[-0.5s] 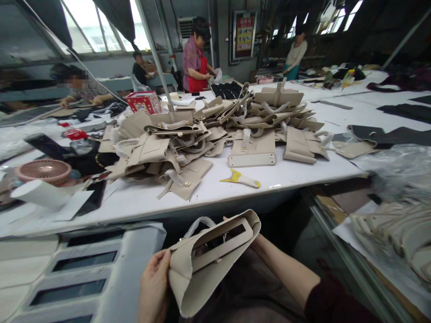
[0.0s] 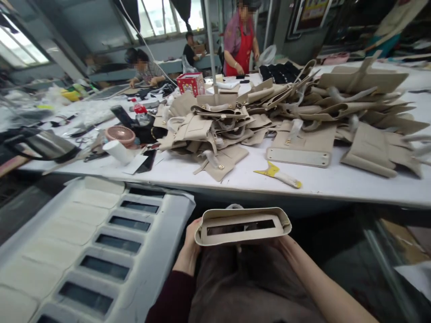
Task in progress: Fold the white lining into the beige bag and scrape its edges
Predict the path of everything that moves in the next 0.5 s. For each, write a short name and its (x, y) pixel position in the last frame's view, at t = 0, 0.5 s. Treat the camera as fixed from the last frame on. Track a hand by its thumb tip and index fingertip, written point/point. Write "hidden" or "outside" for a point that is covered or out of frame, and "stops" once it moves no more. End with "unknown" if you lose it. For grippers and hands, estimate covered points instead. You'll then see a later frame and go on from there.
left hand: (206, 218)/(205, 221) (202, 219)/(200, 237)
right hand: (258, 213)/(254, 219) (279, 215)/(283, 234)

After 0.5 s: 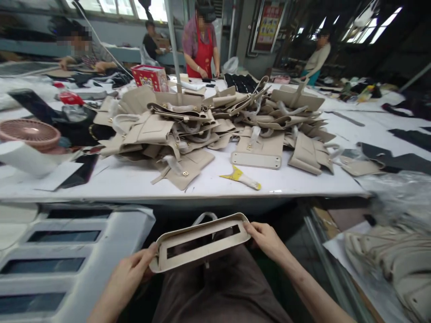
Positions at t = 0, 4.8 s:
beige bag with open bottom: (201, 244) outside
slotted white frame insert: (201, 242) outside

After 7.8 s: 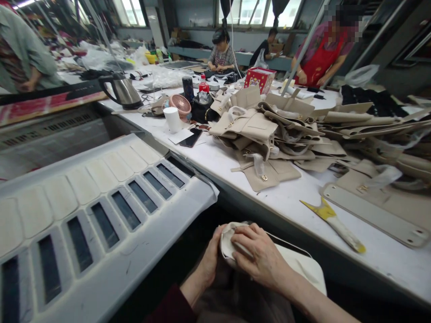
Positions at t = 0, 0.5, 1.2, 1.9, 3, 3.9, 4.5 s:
beige bag with open bottom: (241, 256) (255, 252) (256, 253) (254, 249) (258, 252) stops
right hand: (239, 254)/(232, 248) (236, 254)/(231, 245) (237, 254)/(231, 239) (238, 255)/(228, 229) (236, 257)/(231, 237) (235, 252)/(230, 233) (235, 252)/(230, 232)

